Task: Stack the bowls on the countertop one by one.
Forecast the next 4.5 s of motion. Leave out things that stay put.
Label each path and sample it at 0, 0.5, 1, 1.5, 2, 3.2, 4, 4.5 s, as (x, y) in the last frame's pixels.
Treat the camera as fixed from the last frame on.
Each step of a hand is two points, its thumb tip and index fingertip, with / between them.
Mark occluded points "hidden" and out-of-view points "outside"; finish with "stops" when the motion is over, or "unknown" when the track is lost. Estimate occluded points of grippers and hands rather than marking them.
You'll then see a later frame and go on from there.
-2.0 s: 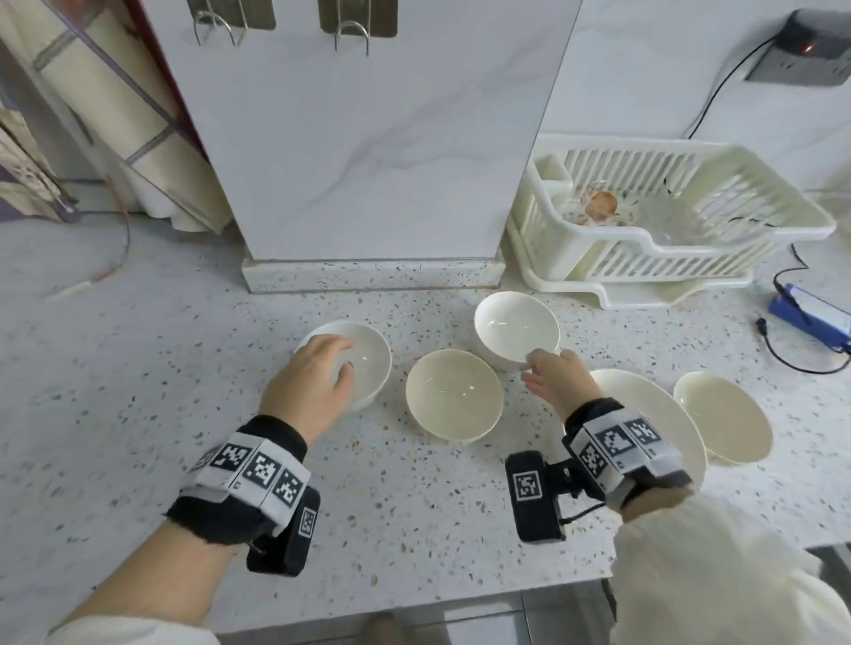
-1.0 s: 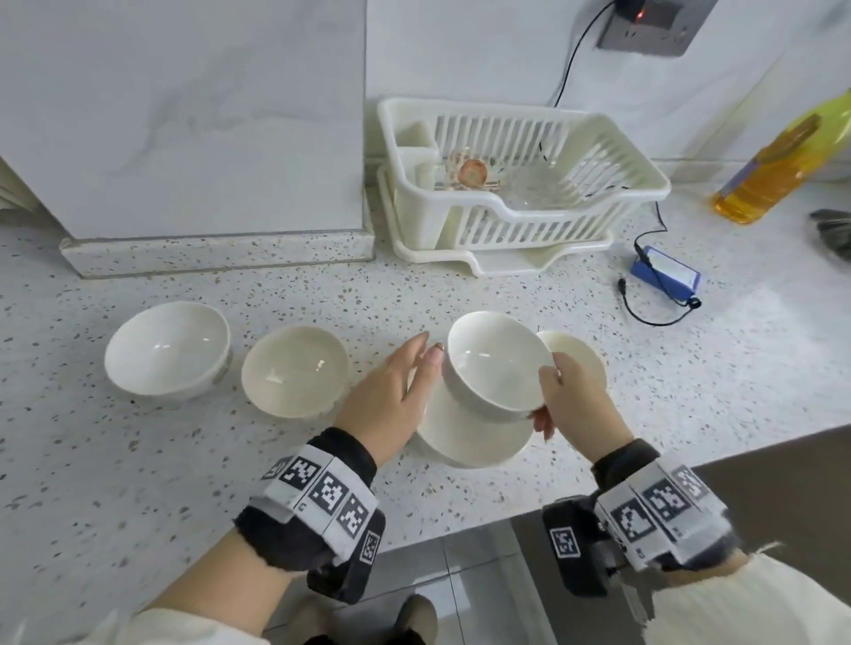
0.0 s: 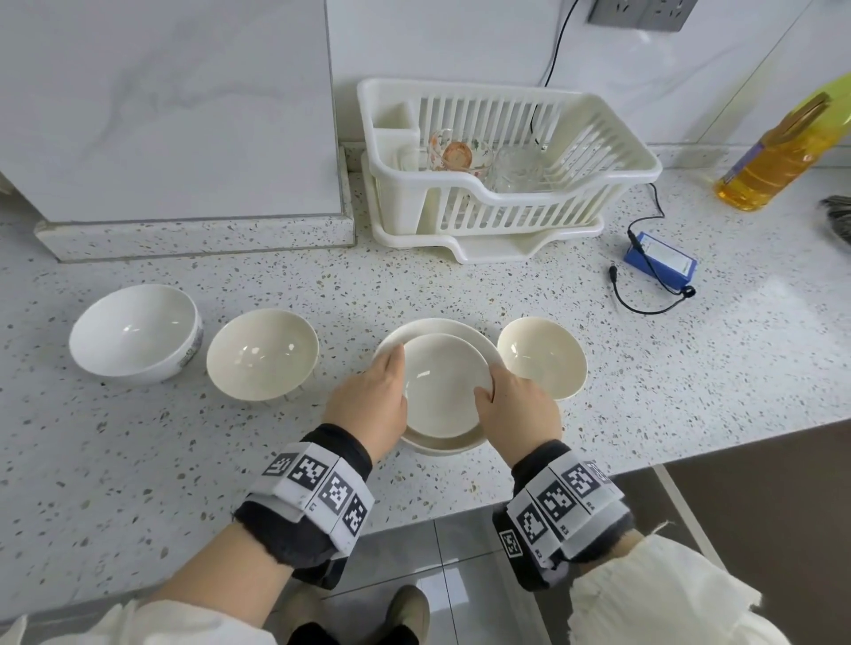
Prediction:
white bowl: (443, 386) (430, 408) stops
white bowl: (136, 334) (136, 334) (130, 331) (142, 296) (374, 303) (444, 372) (443, 372) (438, 417)
cream bowl with striped sides: (543, 356) (543, 356) (543, 356) (543, 356) (543, 356) (543, 356) (569, 330) (454, 360)
left hand: (396, 383)/(398, 340) (313, 349)/(326, 305) (89, 351)/(79, 339) (81, 318)/(95, 303) (312, 303)/(318, 289) (403, 367)/(390, 376) (403, 363)/(389, 384) (403, 345)/(403, 349)
right hand: (483, 381)/(490, 374) (410, 330)/(404, 324) (156, 335)/(177, 294) (169, 295)/(182, 276) (404, 316)/(397, 317) (505, 365)/(495, 359) (598, 378)/(574, 364) (507, 364)/(495, 384)

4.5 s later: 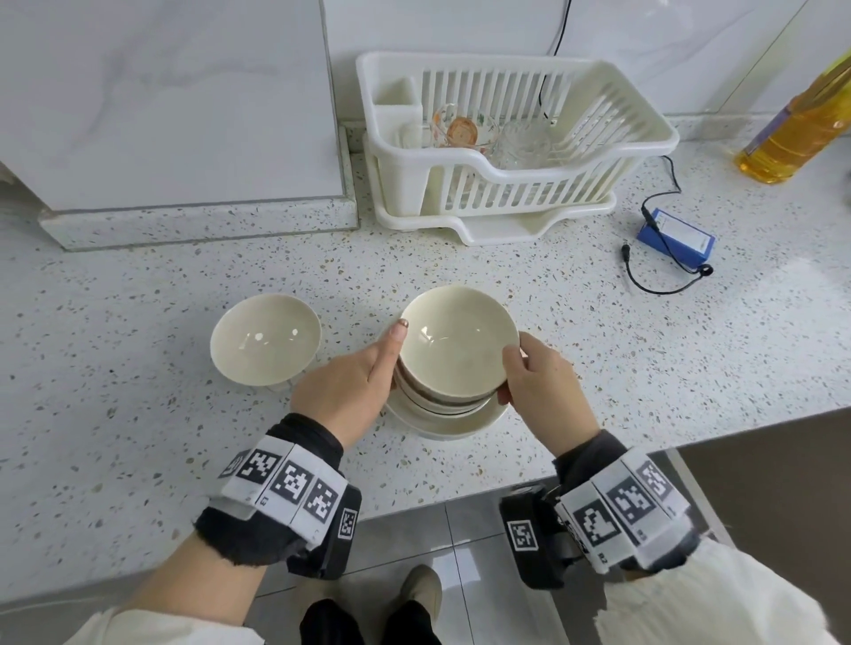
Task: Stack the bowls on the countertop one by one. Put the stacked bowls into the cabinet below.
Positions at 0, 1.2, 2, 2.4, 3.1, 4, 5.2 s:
white bowl: (443, 414) (443, 414) (443, 414) (443, 414) (443, 414) (440, 411) outside
white bowl: (444, 404) (444, 404) (444, 404) (444, 404) (444, 404) (444, 407) outside
cream bowl with striped sides: (457, 343) (382, 355) (382, 355) (382, 355) (382, 355) (443, 396) outside
cream bowl with striped sides: (266, 339) (266, 339) (304, 292) (446, 316) (464, 338) (464, 340) outside
large white bowl: (447, 420) (447, 420) (447, 420) (447, 420) (447, 420) (441, 418) outside
left hand: (404, 329)/(407, 333) (246, 325)/(237, 303) (241, 272)/(267, 286) (390, 277)/(391, 301) (414, 308)/(421, 325) (418, 313)/(449, 336) outside
right hand: (513, 347)/(501, 368) (306, 345)/(299, 326) (355, 319)/(345, 293) (505, 339)/(472, 348) (521, 356)/(494, 372) (486, 400)/(480, 370) outside

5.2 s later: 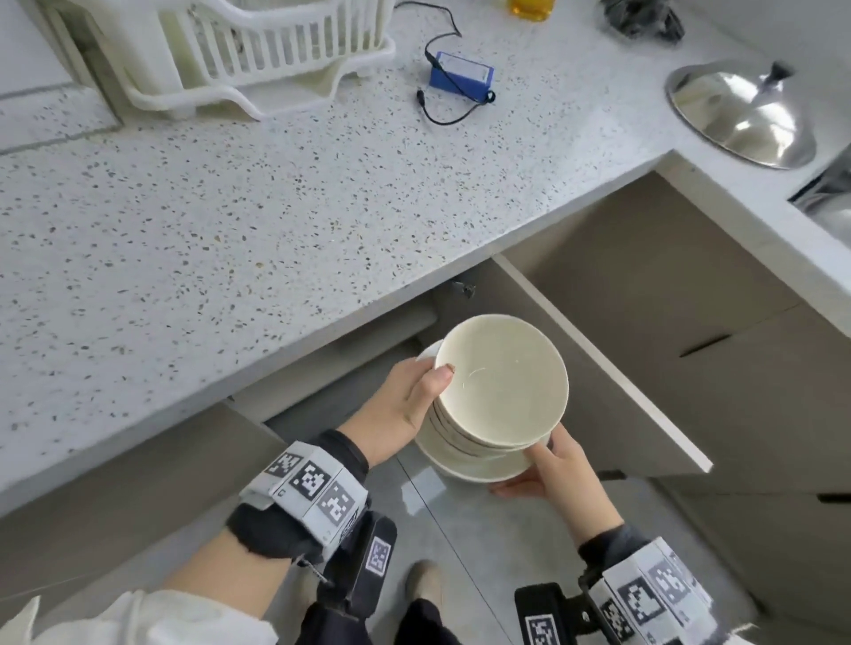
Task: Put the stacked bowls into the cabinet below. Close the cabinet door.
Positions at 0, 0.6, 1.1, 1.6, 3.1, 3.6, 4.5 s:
white bowl: (468, 451) (418, 416) (381, 352) (374, 339) hidden hidden hidden
white bowl: (472, 446) (419, 413) (381, 348) (374, 334) hidden hidden hidden
cream bowl with striped sides: (479, 440) (420, 405) (381, 354) (374, 347) hidden hidden hidden
cream bowl with striped sides: (500, 382) (426, 373) (383, 312) (373, 298) hidden hidden hidden
large white bowl: (473, 461) (420, 419) (382, 362) (375, 346) (381, 331) (381, 331) hidden
grey-brown cabinet door: (598, 392) (598, 392) (598, 392) (598, 392) (598, 392) (535, 381) (391, 374)
left hand: (457, 356)/(459, 383) (402, 367)/(412, 364) (360, 311)/(355, 314) (354, 309)/(348, 297) (377, 367)/(389, 365) (398, 378)/(396, 352) (255, 356)/(255, 320)
right hand: (518, 438)/(506, 410) (446, 401)/(440, 390) (400, 341)/(393, 341) (388, 331)/(385, 324) (431, 369)/(413, 371) (583, 380)/(596, 352) (381, 361)/(382, 354)

